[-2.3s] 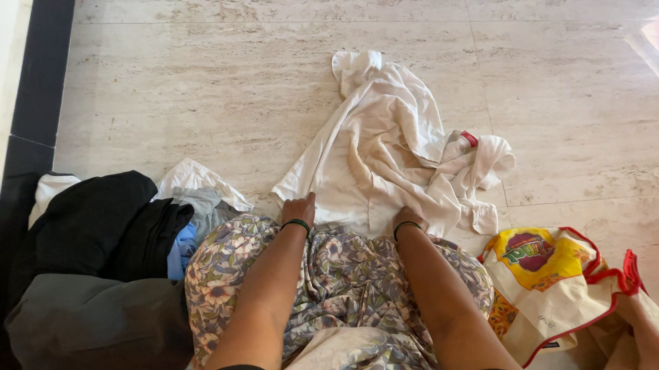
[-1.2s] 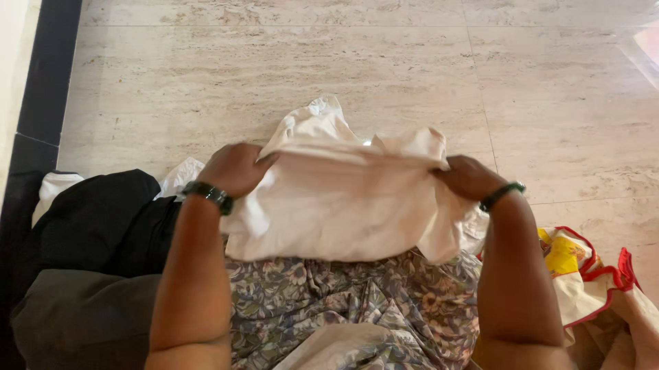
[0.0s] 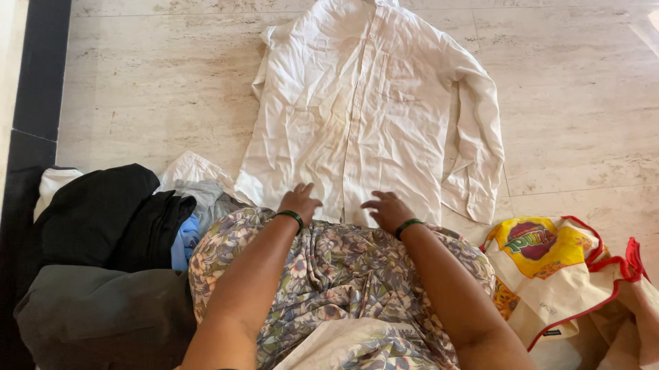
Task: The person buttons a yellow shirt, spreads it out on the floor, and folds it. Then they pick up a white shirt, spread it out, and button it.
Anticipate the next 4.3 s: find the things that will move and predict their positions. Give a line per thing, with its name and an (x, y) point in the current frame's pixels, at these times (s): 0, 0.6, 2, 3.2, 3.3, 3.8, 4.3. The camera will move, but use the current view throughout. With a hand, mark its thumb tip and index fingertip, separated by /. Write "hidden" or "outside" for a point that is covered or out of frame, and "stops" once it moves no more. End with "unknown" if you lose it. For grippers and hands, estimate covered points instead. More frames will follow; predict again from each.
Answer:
white button-up shirt: (360, 111) (360, 121) (363, 132) (358, 133) stops
left hand: (306, 212)/(320, 206) (321, 228)/(319, 226) (352, 216)/(344, 199) (350, 215)/(341, 210) (349, 215)/(341, 210) (341, 207)/(334, 203) (344, 216)/(335, 205)
right hand: (370, 214)/(362, 208) (376, 228)/(374, 222) (356, 209)/(355, 209) (352, 207)/(351, 211) (352, 206)/(350, 211) (377, 193)/(379, 194) (349, 209)/(362, 190)

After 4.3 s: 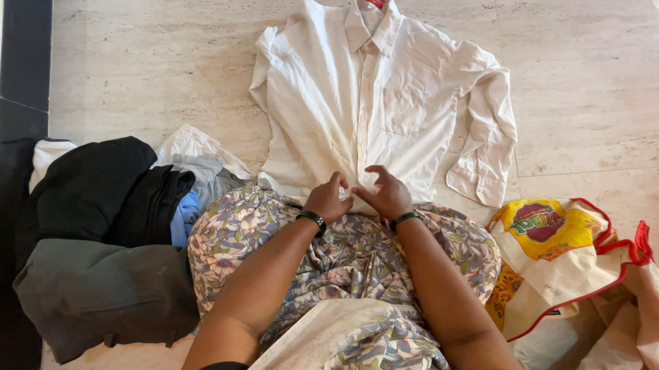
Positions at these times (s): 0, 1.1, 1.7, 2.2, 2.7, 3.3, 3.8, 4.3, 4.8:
white button-up shirt: (371, 115) (371, 125) (371, 124) (372, 124) (374, 128) (375, 139) (375, 144) stops
right hand: (357, 190)/(371, 171) (359, 190)/(364, 191) (355, 191)/(356, 193) (379, 178)/(385, 179) (354, 196)/(363, 175) (366, 182)/(365, 184) (359, 189)/(366, 182) (361, 189)/(359, 186) (359, 190)/(356, 191)

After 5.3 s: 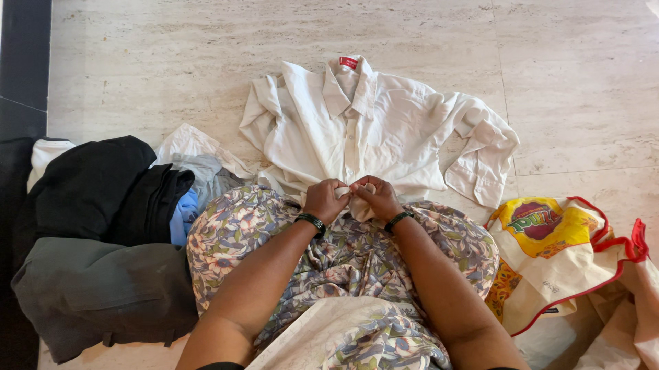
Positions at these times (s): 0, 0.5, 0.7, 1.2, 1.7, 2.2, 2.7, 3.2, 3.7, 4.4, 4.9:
left hand: (351, 195)/(344, 189) (351, 190)/(348, 191) (350, 189)/(349, 192) (352, 194)/(344, 188) (353, 198)/(346, 192) (346, 189)/(343, 192) (348, 188)/(341, 185) (348, 192)/(343, 187) (345, 193)/(341, 189) (347, 225)/(342, 217) (354, 204)/(345, 181)

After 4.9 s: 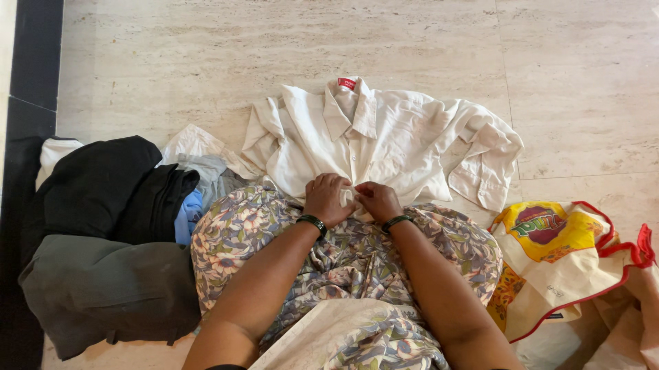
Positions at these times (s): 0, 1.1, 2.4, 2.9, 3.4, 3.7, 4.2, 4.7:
white button-up shirt: (377, 156) (380, 156) (380, 158) (379, 157) (385, 163) stops
left hand: (355, 205)/(347, 182) (351, 198)/(343, 191) (357, 199)/(346, 196) (350, 189)/(344, 187) (355, 229)/(354, 225) (356, 198)/(345, 181) (349, 201)/(346, 190) (350, 195)/(346, 187)
right hand: (357, 196)/(358, 189) (354, 192)/(363, 186) (357, 191)/(359, 187) (376, 182)/(382, 179) (360, 192)/(363, 187) (358, 188)/(360, 184) (355, 189)/(358, 186) (355, 189)/(355, 190)

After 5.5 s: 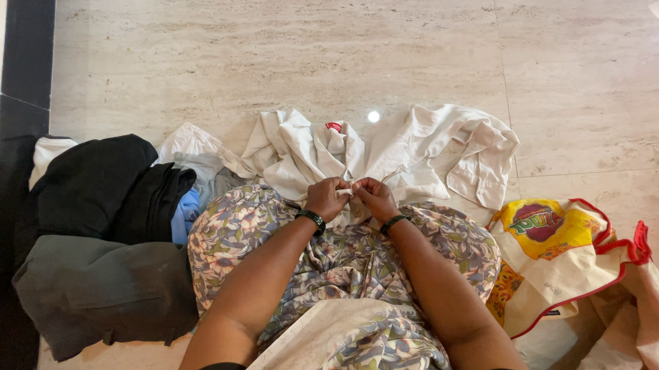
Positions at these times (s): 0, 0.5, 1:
right hand: (356, 185)/(354, 188) (372, 176)/(373, 166) (358, 186)/(361, 183)

